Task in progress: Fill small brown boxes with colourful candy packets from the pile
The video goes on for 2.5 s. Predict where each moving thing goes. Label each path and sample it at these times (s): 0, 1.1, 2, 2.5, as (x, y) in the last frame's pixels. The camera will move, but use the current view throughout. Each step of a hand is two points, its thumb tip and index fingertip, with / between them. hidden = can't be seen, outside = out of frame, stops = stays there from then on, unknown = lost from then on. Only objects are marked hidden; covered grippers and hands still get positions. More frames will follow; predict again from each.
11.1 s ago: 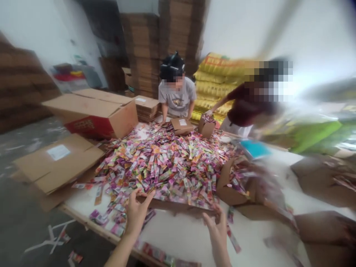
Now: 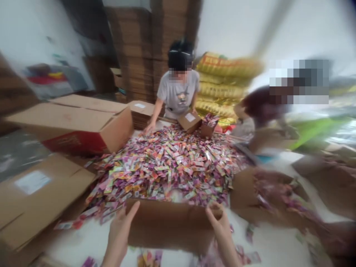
small brown cardboard box: (170, 225) (212, 262) outside (218, 266)
left hand: (146, 207)/(143, 206) outside/(172, 252) outside/(206, 252) (190, 225)/(184, 209)
right hand: (207, 209)/(212, 204) (242, 233)/(243, 221) unknown

